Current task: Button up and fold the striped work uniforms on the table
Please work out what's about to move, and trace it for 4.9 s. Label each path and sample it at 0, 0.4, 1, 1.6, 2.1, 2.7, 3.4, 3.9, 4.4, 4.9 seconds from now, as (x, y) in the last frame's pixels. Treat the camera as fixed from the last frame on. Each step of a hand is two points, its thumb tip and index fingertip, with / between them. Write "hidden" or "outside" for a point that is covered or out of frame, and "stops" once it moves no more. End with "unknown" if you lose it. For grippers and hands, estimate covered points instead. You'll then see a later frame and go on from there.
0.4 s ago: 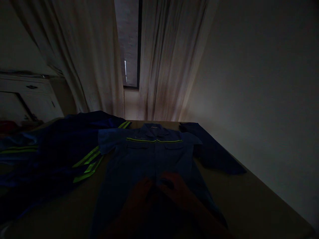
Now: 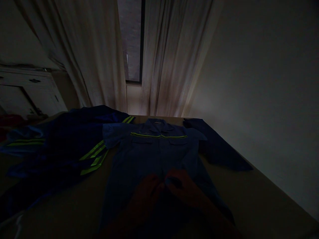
left hand: (163, 183)/(163, 191) (161, 180)/(163, 188) (159, 178)/(160, 182) (158, 177)/(159, 179) (158, 176)/(158, 179) (157, 175)/(157, 177) (158, 176)/(158, 179) (158, 177)/(158, 180) (156, 177)/(161, 177) (159, 181)/(161, 182)
right hand: (168, 184)/(165, 181) (165, 184)/(163, 185) (163, 186)/(161, 184) (161, 185)/(160, 183) (161, 182)/(160, 183) (160, 185)/(158, 181) (159, 179)/(161, 180) (159, 178)/(160, 181) (161, 176)/(164, 174) (165, 169)/(165, 166)

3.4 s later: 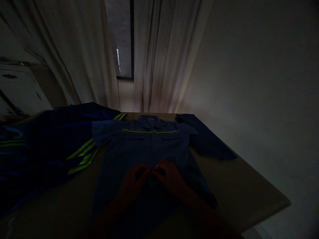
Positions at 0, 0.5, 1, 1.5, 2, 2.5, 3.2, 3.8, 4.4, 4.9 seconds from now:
left hand: (149, 169)/(150, 172) (149, 170)/(149, 173) (148, 170)/(152, 170) (150, 174)/(153, 175) (155, 144)/(158, 146) (154, 143)/(154, 155) (156, 146)/(154, 151) (156, 148)/(157, 146) (157, 148)/(157, 143) (157, 151)/(159, 148)
right hand: (150, 172)/(152, 173) (151, 171)/(151, 174) (152, 169)/(156, 166) (157, 162)/(157, 159) (157, 159)/(156, 161) (159, 154)/(157, 154) (159, 153)/(158, 155) (158, 154)/(156, 155) (159, 152)/(161, 153) (161, 149)/(159, 149)

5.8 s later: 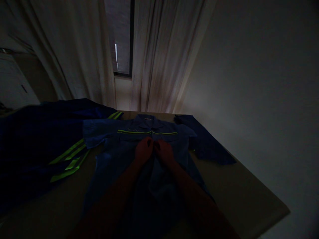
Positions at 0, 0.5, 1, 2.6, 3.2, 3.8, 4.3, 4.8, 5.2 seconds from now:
gray-blue short-sleeved work shirt with yellow stripe: (148, 166) (148, 166) (148, 167) (150, 182) (149, 187) (150, 172) stops
left hand: (152, 140)/(152, 142) (153, 140)/(154, 141) (155, 146)/(157, 142) outside (141, 230)/(149, 209) (153, 168)/(153, 153) (149, 169)/(151, 156) (151, 190)/(152, 187) (150, 189)/(151, 191)
right hand: (154, 144)/(155, 145) (154, 144)/(154, 146) (164, 137)/(163, 137) outside/(189, 236) outside/(177, 223) (153, 192)/(155, 165) (153, 188)/(155, 164) (158, 180)/(159, 179) (159, 189)/(160, 186)

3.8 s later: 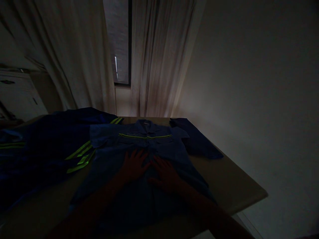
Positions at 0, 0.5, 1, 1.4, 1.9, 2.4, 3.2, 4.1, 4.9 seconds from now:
left hand: (149, 163)/(149, 151) (146, 163)/(147, 154) (147, 179)/(148, 177) (147, 178)/(147, 180) (147, 176)/(148, 175) (146, 178)/(150, 175) (145, 177)/(150, 178) stops
right hand: (149, 180)/(150, 160) (149, 177)/(151, 159) (153, 172)/(154, 171) (154, 178)/(155, 176) (151, 171)/(151, 172) (151, 174)/(150, 175) (153, 179)/(151, 177) stops

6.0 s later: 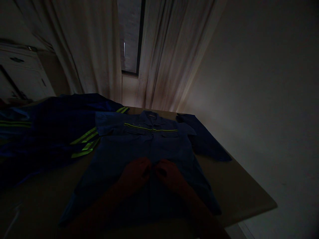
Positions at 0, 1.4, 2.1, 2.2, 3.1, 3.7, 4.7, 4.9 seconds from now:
left hand: (146, 172)/(149, 171) (151, 172)/(149, 170) (153, 167)/(150, 172) (153, 167)/(151, 172) (151, 171)/(149, 174) (153, 171)/(148, 174) (151, 170)/(149, 173) (151, 170)/(149, 173)

